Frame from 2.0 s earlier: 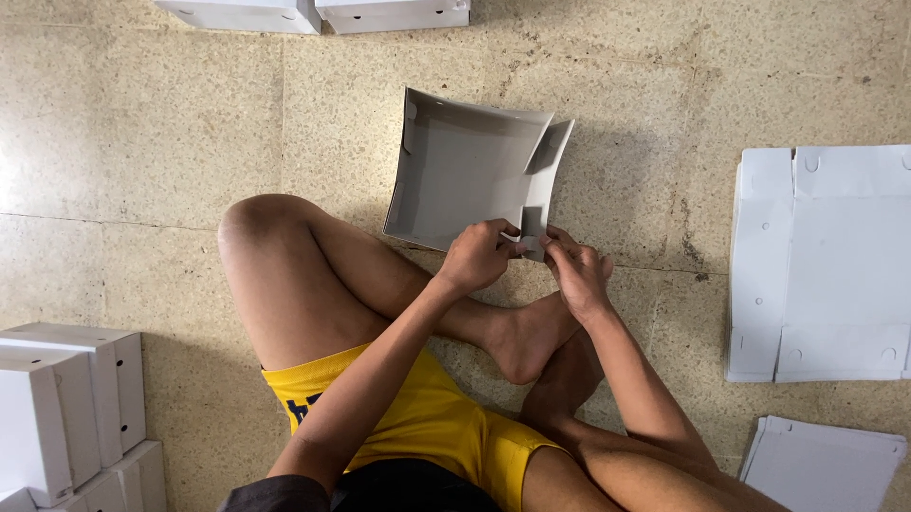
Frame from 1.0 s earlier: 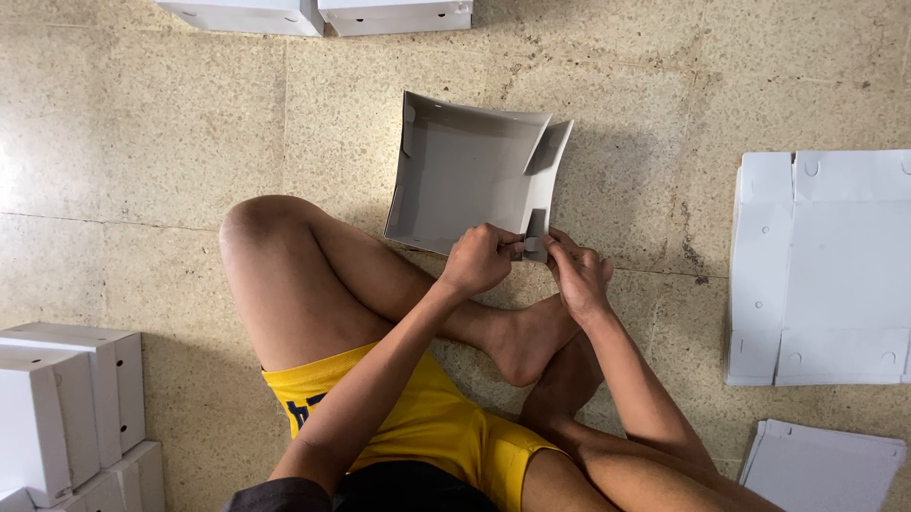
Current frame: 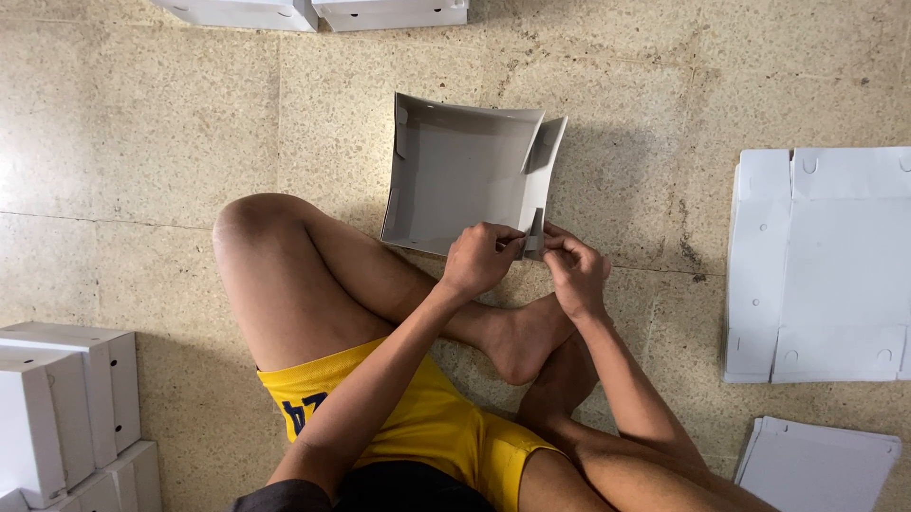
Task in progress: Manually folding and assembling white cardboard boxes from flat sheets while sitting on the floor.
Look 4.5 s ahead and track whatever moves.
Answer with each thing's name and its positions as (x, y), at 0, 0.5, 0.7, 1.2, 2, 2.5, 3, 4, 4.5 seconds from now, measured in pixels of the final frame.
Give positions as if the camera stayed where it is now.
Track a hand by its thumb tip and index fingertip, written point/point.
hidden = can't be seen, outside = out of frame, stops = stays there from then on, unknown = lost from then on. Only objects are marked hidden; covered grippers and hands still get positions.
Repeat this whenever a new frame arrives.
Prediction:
open cardboard box with gray interior: (468, 176) (469, 178) (467, 177) (464, 177) (483, 168) (512, 152) (513, 157) stops
left hand: (515, 245)/(520, 241) (519, 247)/(519, 239) (517, 246)/(517, 236) (510, 244)/(517, 220) (512, 272)/(526, 254) (443, 233)/(457, 215) (449, 218)/(434, 176) (443, 231)/(435, 197) (454, 244)/(438, 227)
right hand: (547, 254)/(542, 248) (539, 252)/(531, 241) (544, 254)/(539, 246) (544, 258)/(528, 247) (561, 250)/(573, 214) (543, 254)/(551, 219) (530, 249)/(542, 247) (532, 242)/(556, 206) (545, 236)/(585, 201)

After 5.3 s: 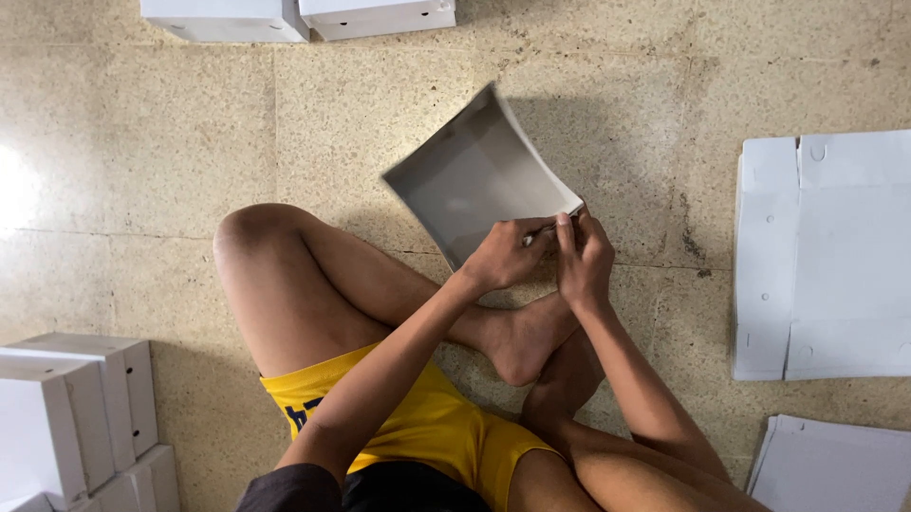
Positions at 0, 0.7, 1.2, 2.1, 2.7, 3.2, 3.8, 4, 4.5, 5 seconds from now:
open cardboard box with gray interior: (483, 182) (475, 214) (474, 216) (472, 218) (472, 219) (470, 220) (487, 185) (482, 171) (482, 166) (498, 149)
left hand: (547, 237)/(557, 226) (543, 221)/(556, 204) (537, 219)/(553, 208) (546, 213)/(556, 203) (547, 210)/(553, 203) (554, 213)/(545, 191) (540, 243)/(566, 223) (510, 250)/(512, 220) (453, 245)/(441, 243) (446, 224)/(400, 160)
right hand: (559, 217)/(566, 209) (562, 218)/(561, 217) (569, 218)/(567, 218) (570, 217)/(565, 216) (566, 214)/(560, 222) (565, 226)/(566, 214) (550, 237)/(579, 211) (542, 242)/(556, 229) (524, 244)/(537, 241) (521, 241)/(553, 204)

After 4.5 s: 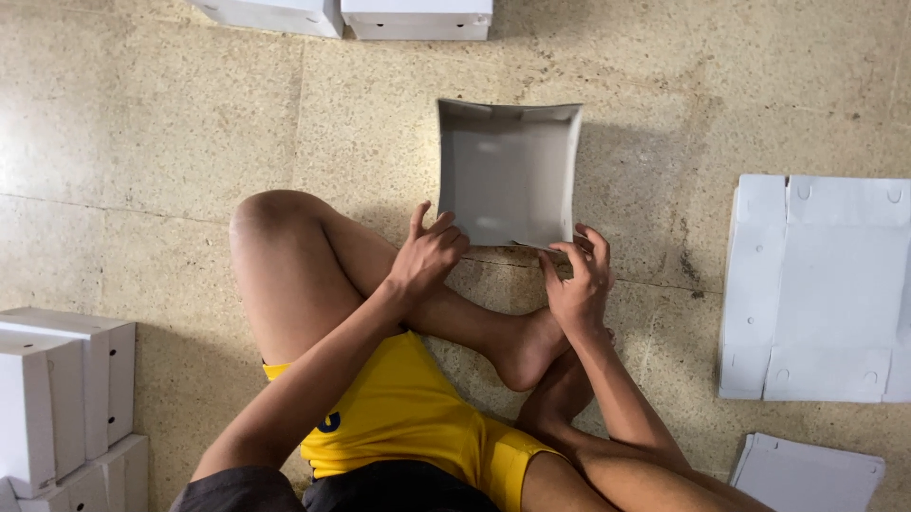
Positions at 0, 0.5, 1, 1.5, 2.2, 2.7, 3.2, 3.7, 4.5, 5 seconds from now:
open cardboard box with gray interior: (507, 174) (526, 159) (526, 166) (529, 160) (511, 157) (518, 174) (476, 148) (511, 174) (495, 160) (415, 129)
left hand: (469, 246)/(457, 244) (465, 225)/(430, 158) (471, 227)/(466, 189) (465, 217)/(449, 182) (480, 229)/(443, 179) (469, 231)/(469, 188) (450, 190)/(393, 173) (486, 250)/(445, 179) (472, 229)/(480, 226) (469, 228)/(449, 215)
right hand: (540, 252)/(554, 249) (537, 249)/(572, 216) (542, 244)/(568, 225) (545, 243)/(572, 222) (539, 251)/(587, 205) (540, 247)/(554, 220) (553, 258)/(534, 256) (538, 248)/(572, 211) (536, 252)/(558, 215) (546, 255)/(574, 213)

